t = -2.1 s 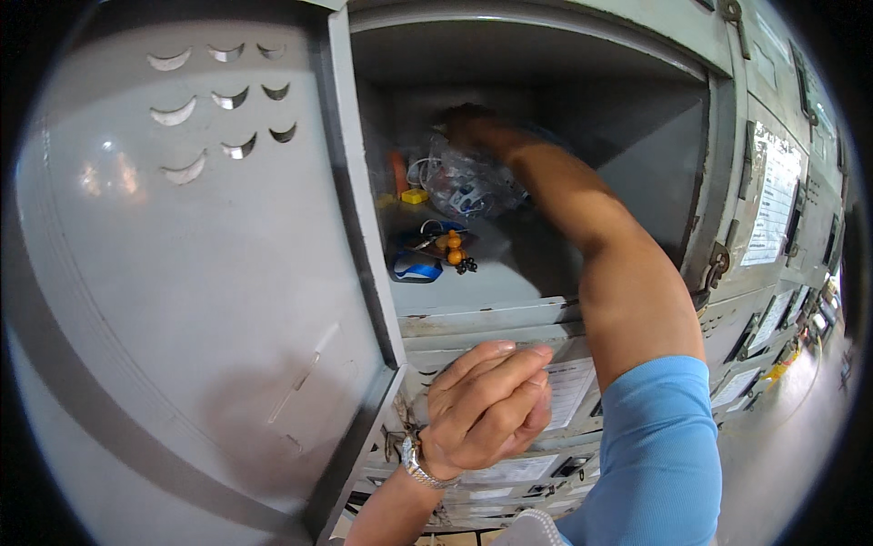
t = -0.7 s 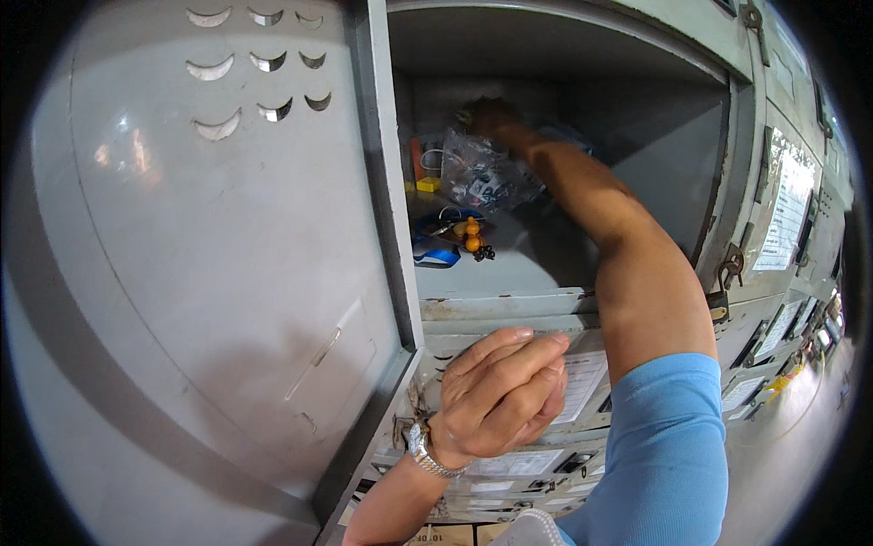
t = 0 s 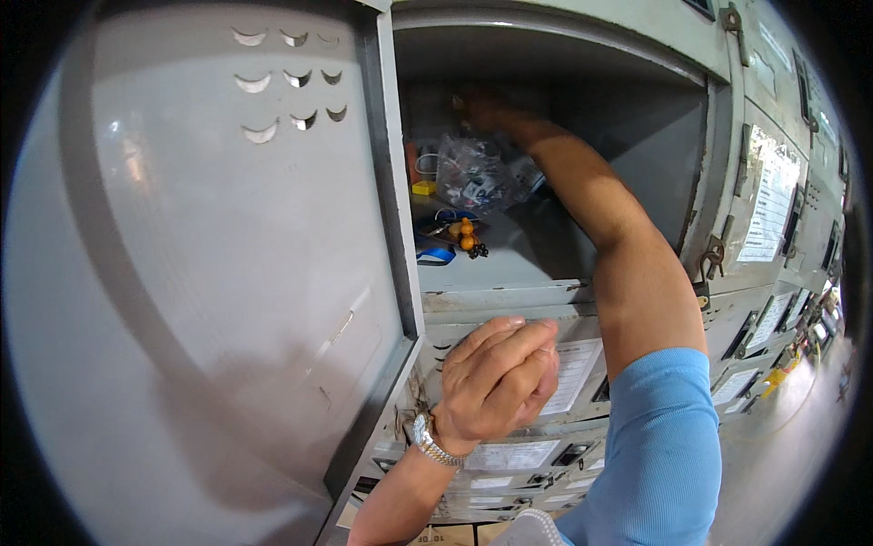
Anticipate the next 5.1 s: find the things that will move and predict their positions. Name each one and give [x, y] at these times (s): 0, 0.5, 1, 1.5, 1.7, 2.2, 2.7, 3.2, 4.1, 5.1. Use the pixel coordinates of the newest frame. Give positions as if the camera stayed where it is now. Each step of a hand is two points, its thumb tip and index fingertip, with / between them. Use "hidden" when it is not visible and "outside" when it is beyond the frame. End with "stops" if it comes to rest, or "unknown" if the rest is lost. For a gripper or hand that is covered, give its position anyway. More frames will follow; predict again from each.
small clear bag of yellow cotton swabs: hidden [473, 126] [585, 476] [522, 540] outside outside outside outside outside hidden
left hand: [544, 351]/[549, 349] [534, 319]/[533, 318] [555, 494]/[562, 446] [519, 543]/[519, 529] outside/[535, 530] [541, 545]/[545, 526] [533, 542]/[535, 522] [522, 542]/[527, 525] [485, 544]/[491, 526] [534, 381]/[547, 353]
right hand: [456, 120]/[451, 99] [448, 110]/[444, 93] [587, 453]/[563, 433] [541, 539]/[535, 526] outside/[549, 542] outside/[581, 538] outside/[549, 539] [544, 541]/[556, 527] outside/[566, 545] [442, 161]/[430, 138]

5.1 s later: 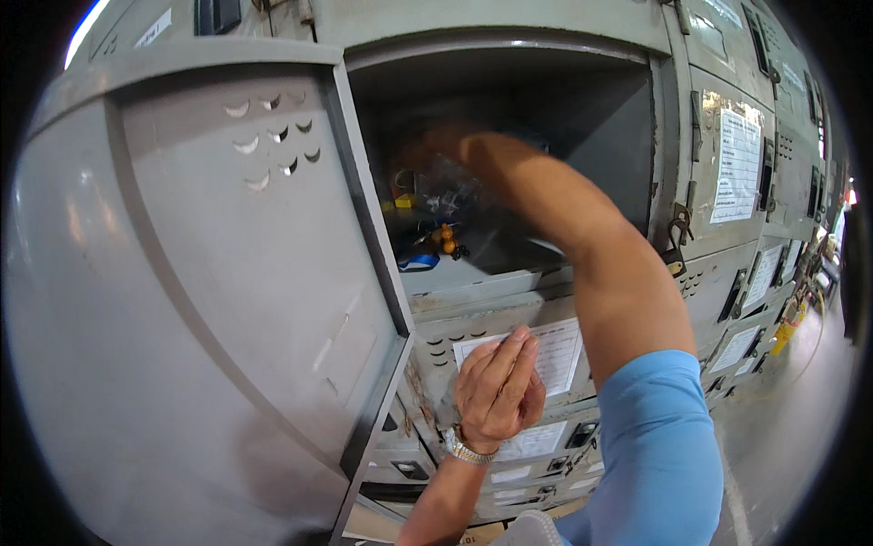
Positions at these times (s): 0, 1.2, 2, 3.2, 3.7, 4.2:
gray metal locker door: [205, 287] [205, 287] [194, 307] [473, 114] hidden hidden
crumpled clear plastic bag of small parts: [453, 188] [483, 155] [520, 173] hidden hidden hidden
left hand: [525, 367]/[531, 338] [520, 355]/[534, 331] [169, 513]/[145, 450] [633, 146]/[618, 119] unknown
right hand: [415, 176]/[402, 155] [469, 139]/[463, 137] [663, 246]/[662, 228] [681, 231]/[663, 205] [514, 544]/[502, 537] outside

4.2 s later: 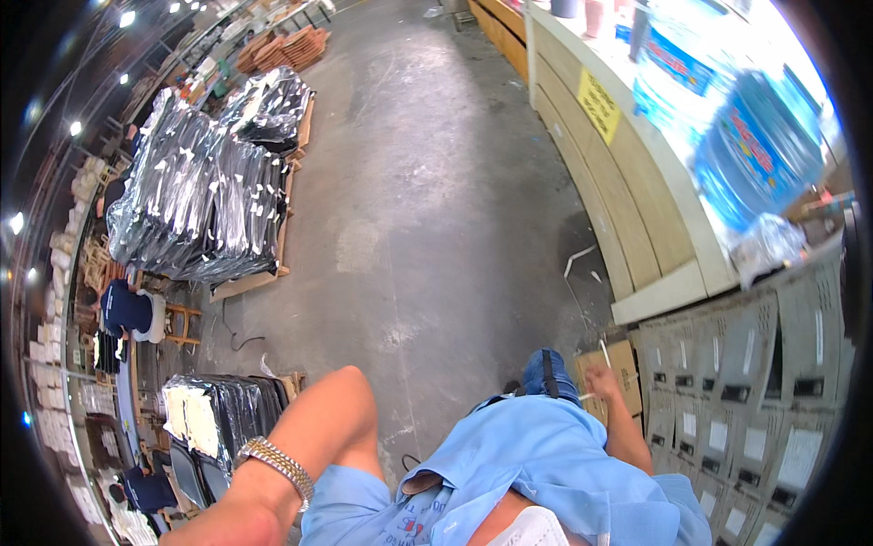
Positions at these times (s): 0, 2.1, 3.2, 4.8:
right hand: [586, 375]/[584, 373] [368, 45]/[369, 47] [344, 29]/[344, 31] [277, 74]/[279, 75]

